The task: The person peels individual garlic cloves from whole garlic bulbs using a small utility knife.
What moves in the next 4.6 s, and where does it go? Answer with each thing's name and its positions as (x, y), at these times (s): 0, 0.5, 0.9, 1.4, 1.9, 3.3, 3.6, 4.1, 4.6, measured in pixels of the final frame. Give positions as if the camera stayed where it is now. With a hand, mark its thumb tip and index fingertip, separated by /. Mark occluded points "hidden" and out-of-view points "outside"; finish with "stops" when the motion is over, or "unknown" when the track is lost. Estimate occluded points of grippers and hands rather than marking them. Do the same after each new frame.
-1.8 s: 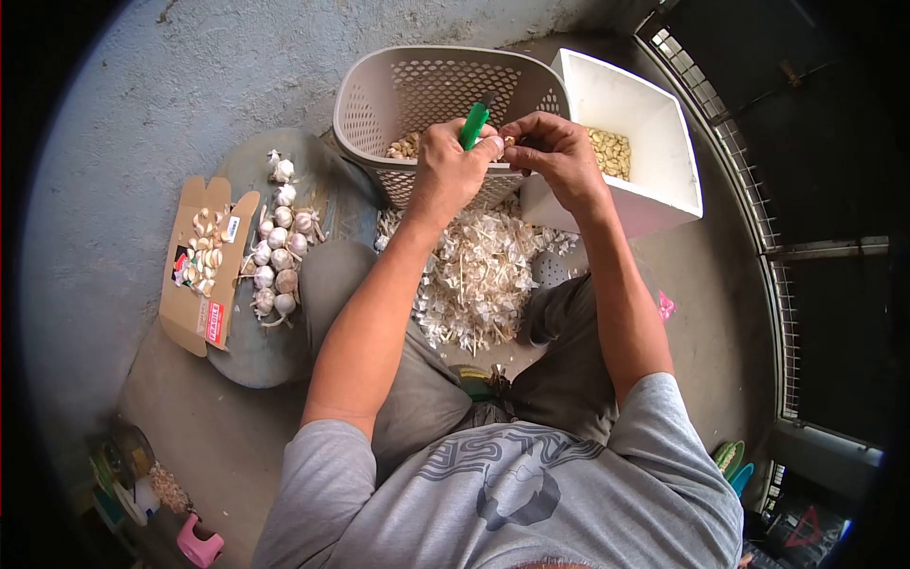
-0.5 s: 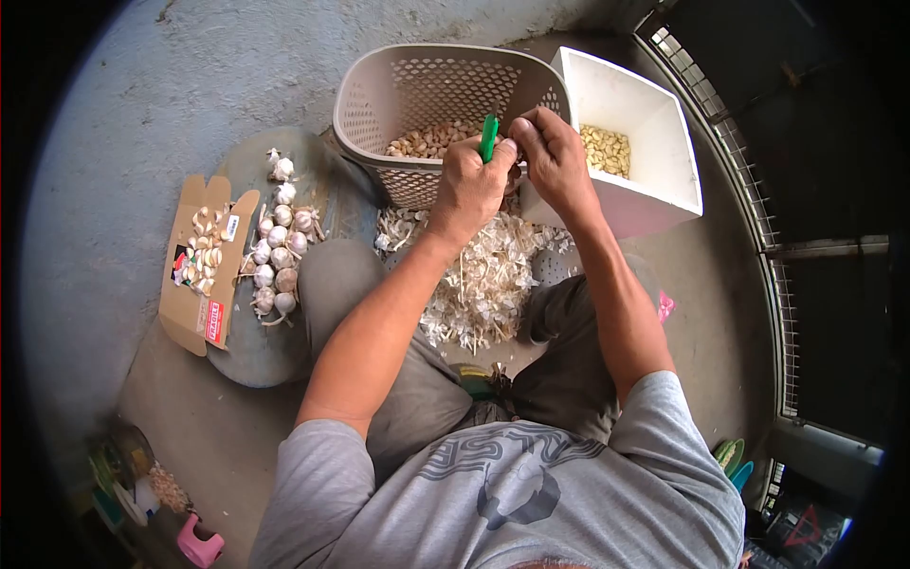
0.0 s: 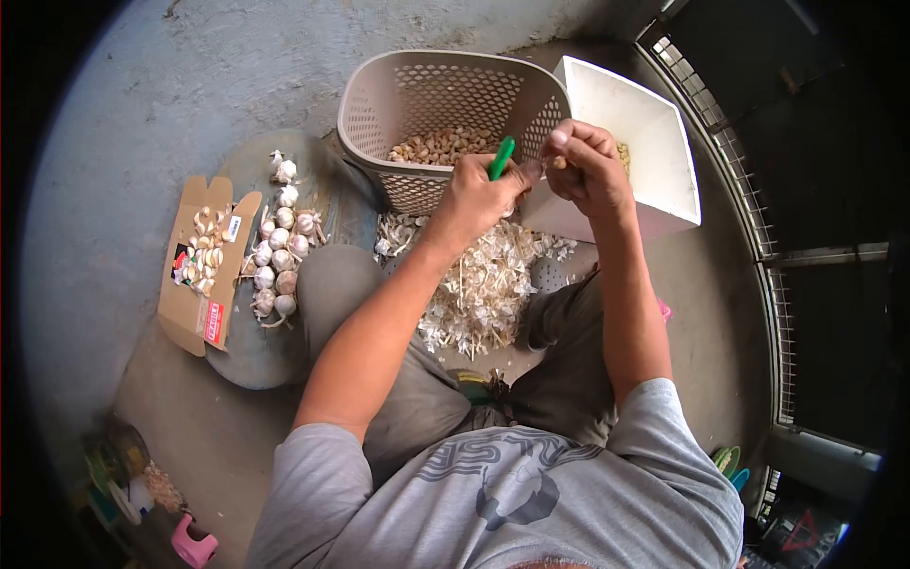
green utility knife: (499, 162) (466, 160) (461, 152) (461, 157) (470, 158) (465, 144) (455, 147) (464, 159) (466, 163)
partly split garlic bulb: (518, 185) (495, 173) (492, 164) (492, 159) (497, 160) (499, 158) (492, 157) (520, 150) (494, 157)
left hand: (536, 170)/(521, 193) (488, 125)/(507, 139) (488, 121)/(501, 139) (485, 120)/(498, 135) (494, 124)/(504, 142) (496, 134)/(491, 146) (487, 134)/(483, 149) (507, 135)/(508, 147) (488, 124)/(496, 151)
right hand: (555, 126)/(540, 126) (502, 148)/(500, 151) (522, 134)/(523, 143) (506, 152)/(509, 161) (502, 147)/(506, 145) (500, 159)/(512, 148) (502, 173)/(511, 157) (530, 142)/(525, 140) (495, 140)/(495, 140)

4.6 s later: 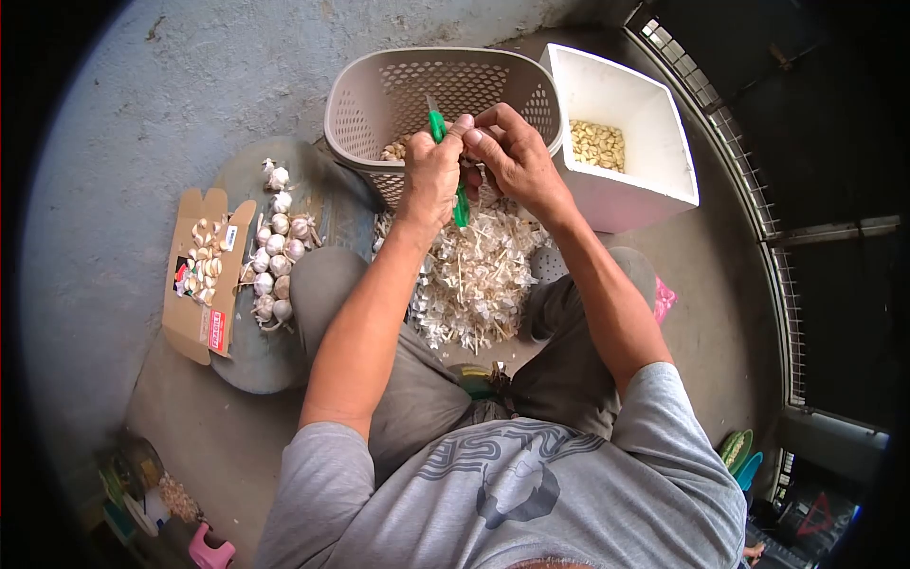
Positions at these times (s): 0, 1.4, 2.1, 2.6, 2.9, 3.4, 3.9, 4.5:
green utility knife: (446, 156) (449, 156) (433, 163) (447, 168) (447, 168) (433, 163) (450, 166) (444, 127)
partly split garlic bulb: (473, 148) (484, 145) (473, 138) (467, 143) (469, 139) (449, 136) (468, 142) (522, 116)
left hand: (465, 116)/(475, 141) (481, 119)/(484, 126) (430, 108)/(446, 126) (457, 124)/(468, 132) (460, 124)/(472, 131) (443, 118)/(456, 128) (465, 123)/(477, 133) (464, 81)/(467, 89)
right hand: (472, 131)/(473, 131) (496, 109)/(483, 128) (502, 124)/(481, 125) (472, 139)/(469, 126) (480, 134)/(476, 128) (495, 190)/(494, 184) (473, 151)/(475, 136) (528, 78)/(509, 90)

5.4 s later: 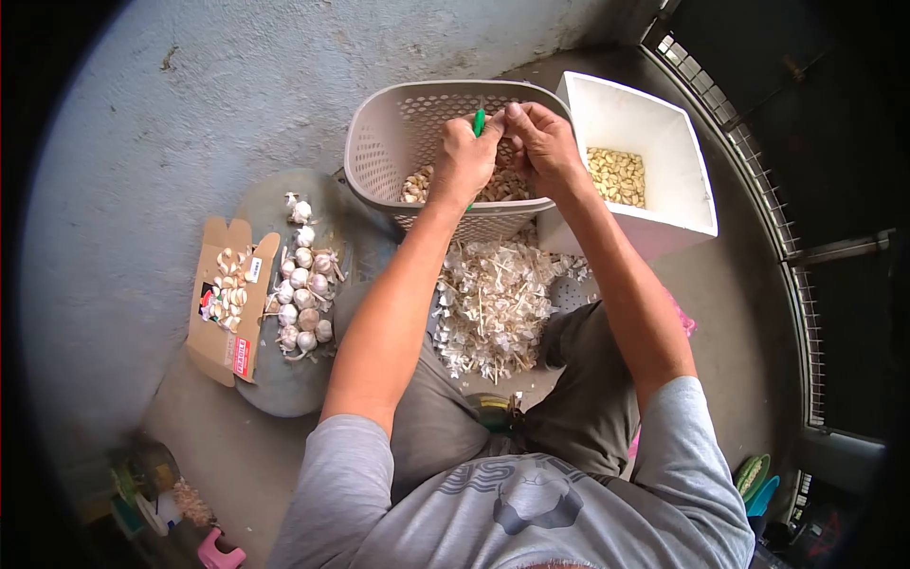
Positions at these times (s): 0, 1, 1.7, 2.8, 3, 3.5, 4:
green utility knife: (478, 131) (438, 150) (467, 126) (453, 160) (446, 153) (444, 144) (471, 157)
partly split garlic bulb: (505, 125) (512, 120) (488, 126) (460, 124) (466, 124) (479, 126) (486, 126)
left hand: (502, 115)/(505, 131) (472, 109)/(466, 119) (486, 121)/(477, 126) (456, 111)/(467, 116) (458, 109)/(465, 111) (468, 107)/(465, 110) (486, 119)/(490, 137)
right hand: (507, 108)/(504, 125) (527, 103)/(511, 110) (499, 125)/(502, 125) (474, 128)/(472, 124) (496, 116)/(480, 116) (493, 119)/(493, 109) (496, 110)/(496, 115)

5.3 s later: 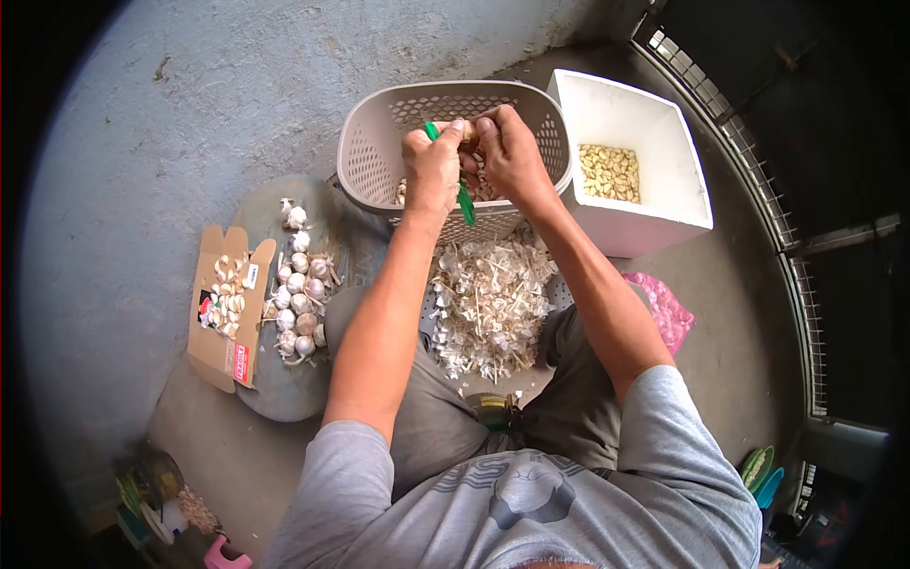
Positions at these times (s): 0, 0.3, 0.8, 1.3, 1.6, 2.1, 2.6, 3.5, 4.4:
green utility knife: (449, 171) (448, 169) (452, 171) (443, 176) (442, 167) (444, 165) (446, 159) (441, 141) (472, 165)
partly split garlic bulb: (468, 132) (473, 133) (463, 134) (448, 142) (467, 129) (469, 129) (469, 129) hidden hidden
left hand: (462, 121)/(474, 130) (465, 122)/(473, 128) (457, 122)/(465, 125) (447, 130)/(449, 126) (457, 119)/(459, 118) (466, 123)/(468, 117) (461, 118)/(465, 117) (471, 104)/(469, 114) (495, 144)/(491, 144)
right hand: (478, 119)/(479, 128) (487, 117)/(482, 131) (467, 125)/(481, 134) (454, 137)/(465, 140) (477, 126)/(472, 126) (471, 128)/(474, 124) (476, 132)/(484, 97) (516, 176)/(508, 156) (615, 390)/(615, 390)

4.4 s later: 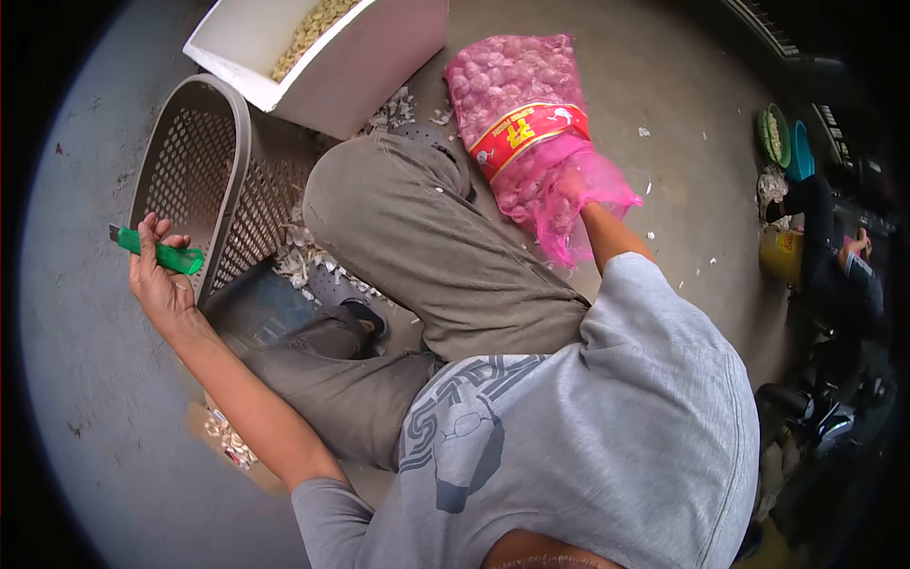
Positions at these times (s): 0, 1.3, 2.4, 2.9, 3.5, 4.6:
green utility knife: (156, 250) (166, 234) (129, 269) (109, 302) (112, 314) (133, 299)
whole white garlic bulb: hidden hidden (140, 259) (115, 288) (130, 304) (150, 284)
left hand: (141, 228)/(152, 216) (161, 209)/(168, 202) (102, 266)/(114, 234) (89, 287)/(105, 268) (110, 287)/(124, 291) (102, 286)/(135, 265)
right hand: (547, 172)/(548, 171) (518, 200)/(520, 195) (130, 269)/(123, 253) (113, 283)/(116, 271) (133, 316)/(143, 306) (123, 271)/(139, 252)

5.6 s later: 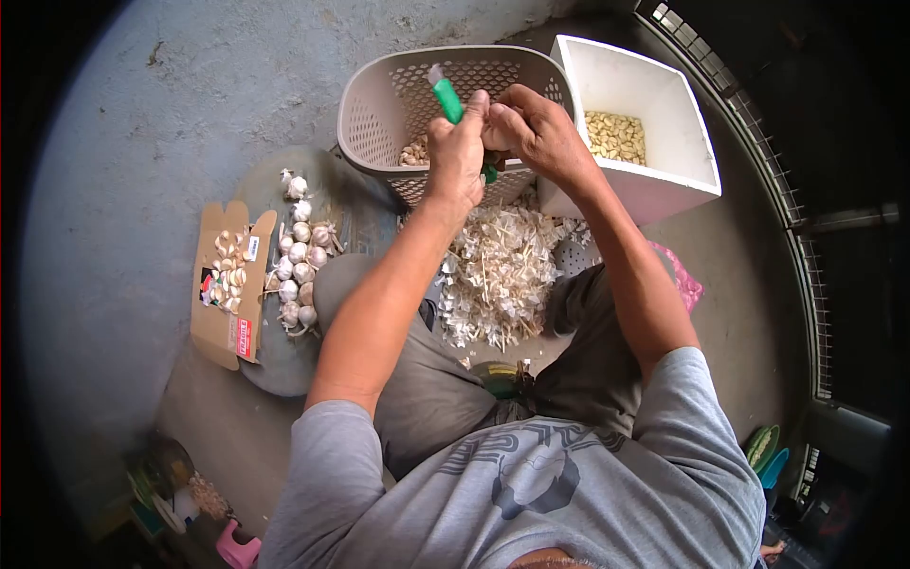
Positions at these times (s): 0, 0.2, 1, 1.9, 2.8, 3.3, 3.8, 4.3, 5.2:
green utility knife: (459, 121) (456, 124) (491, 181) (431, 139) (408, 129) (372, 133) (402, 117) (467, 126) (462, 148)
whole white garlic bulb: (491, 131) (487, 129) (516, 184) (463, 120) (434, 105) (399, 110) (432, 103) (493, 147) (504, 155)
gray perforated plastic basket: (455, 124) (455, 124) (455, 124) (460, 111) (452, 105) (443, 104) (445, 117) (457, 111) (457, 111)
left hand: (481, 92)/(488, 113) (473, 96)/(485, 113) (508, 150)/(521, 166) (438, 97)/(455, 107) (406, 88)/(424, 96) (371, 93)/(389, 98) (412, 81)/(424, 91) (494, 112)/(495, 128) (491, 132)/(491, 147)
right hand: (492, 106)/(499, 108) (495, 108)/(496, 109) (516, 158)/(518, 166) (544, 109)/(541, 117) (417, 159)/(415, 128) (390, 155)/(382, 127) (468, 153)/(475, 150) (498, 123)/(491, 136) (494, 139)/(485, 135)

